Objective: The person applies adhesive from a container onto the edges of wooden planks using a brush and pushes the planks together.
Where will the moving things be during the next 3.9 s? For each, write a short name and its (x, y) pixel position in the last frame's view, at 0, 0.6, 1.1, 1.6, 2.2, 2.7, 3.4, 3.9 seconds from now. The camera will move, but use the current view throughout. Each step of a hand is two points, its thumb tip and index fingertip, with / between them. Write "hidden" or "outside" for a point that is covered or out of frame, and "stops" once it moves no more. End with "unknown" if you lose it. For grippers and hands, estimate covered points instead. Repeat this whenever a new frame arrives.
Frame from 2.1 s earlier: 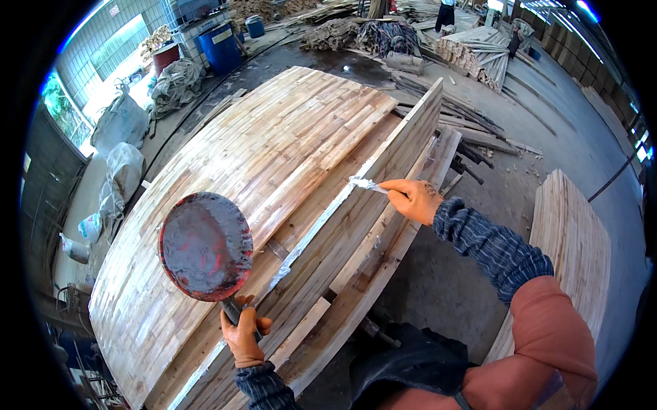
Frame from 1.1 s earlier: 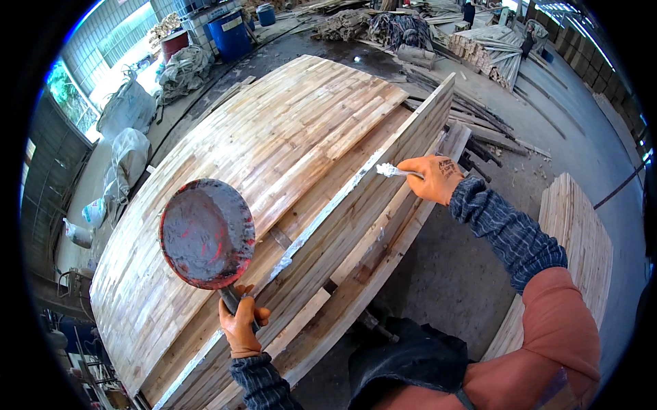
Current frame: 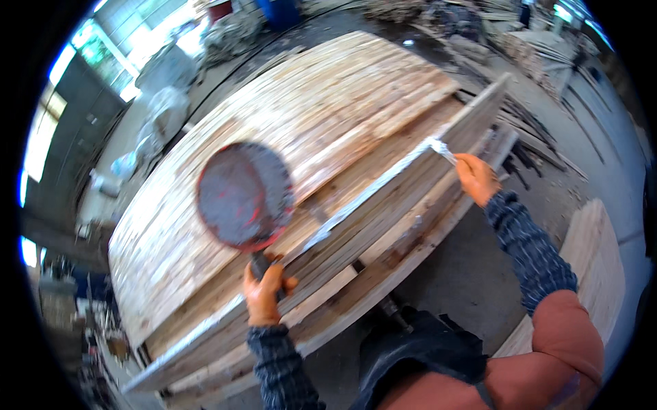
red glue ladle with black handle: (245, 198) (252, 194) (250, 192) (250, 192) (245, 193) (244, 191) (237, 198) (145, 279)
small glue-covered brush: (446, 153) (360, 188) (271, 227) hidden hidden (265, 198) (330, 232) (333, 231)
left hand: (278, 265)/(272, 255) (290, 263)/(283, 254) (288, 262)/(282, 251) (285, 264)/(279, 252) (280, 258)/(275, 255) (285, 255)/(281, 244) (281, 261)/(276, 250) (182, 329)/(179, 318)
right hand: (461, 161)/(458, 159) (312, 198)/(310, 190) (279, 237)/(287, 231) (277, 214)/(283, 213) (241, 230)/(242, 233) (297, 209)/(295, 213) (350, 236)/(351, 235) (352, 234)/(356, 236)

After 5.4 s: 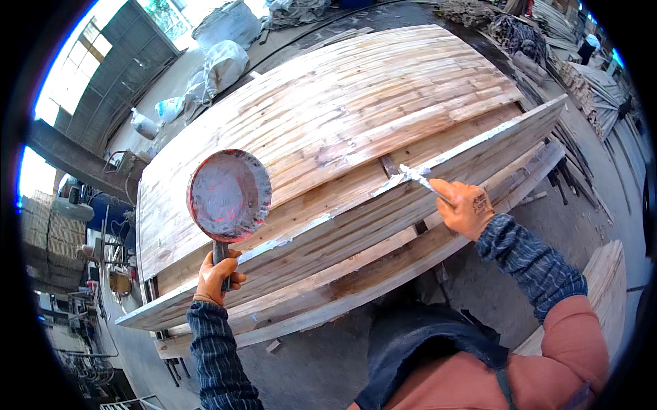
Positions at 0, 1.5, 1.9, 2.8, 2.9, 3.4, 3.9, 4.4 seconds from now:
small glue-covered brush: (421, 180) (343, 215) (326, 219) (375, 218) (371, 218) (319, 229) (305, 225) (299, 234)
right hand: (440, 201)/(433, 184) (365, 227)/(364, 218) (340, 239)/(340, 227) (396, 225)/(393, 226) (392, 223)/(390, 222) (342, 241)/(335, 228) (334, 240)/(321, 224) (320, 254)/(306, 237)

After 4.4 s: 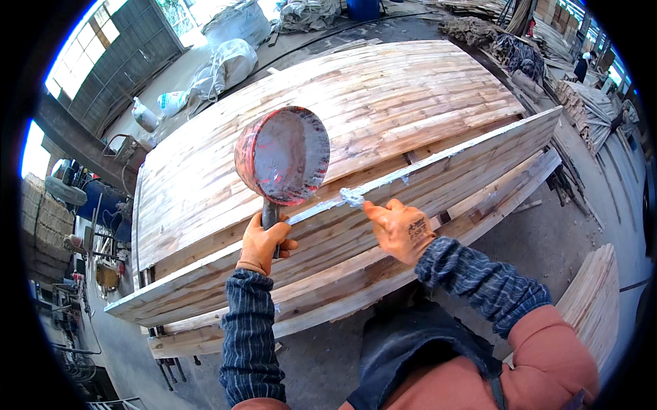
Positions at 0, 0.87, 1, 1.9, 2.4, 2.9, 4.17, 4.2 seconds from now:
red glue ladle with black handle: (282, 158) (283, 159) (280, 161) (278, 168) (399, 99) (489, 90) (494, 92) (495, 93)
small glue-covered brush: (357, 201) (384, 189) (421, 171) (504, 135) (511, 129) (513, 128) hidden hidden
left hand: (286, 225)/(281, 218) (281, 228)/(276, 220) (278, 229)/(273, 222) (268, 230)/(263, 230) (397, 169)/(397, 152) (497, 125)/(492, 127) (514, 133)/(503, 133) (514, 133)/(503, 133)
right hand: (378, 222)/(365, 204) (405, 207)/(396, 192) (438, 190)/(431, 174) (513, 149)/(512, 142) (522, 142)/(516, 138) (525, 142)/(517, 138) (497, 101)/(490, 95) (497, 105)/(489, 99)

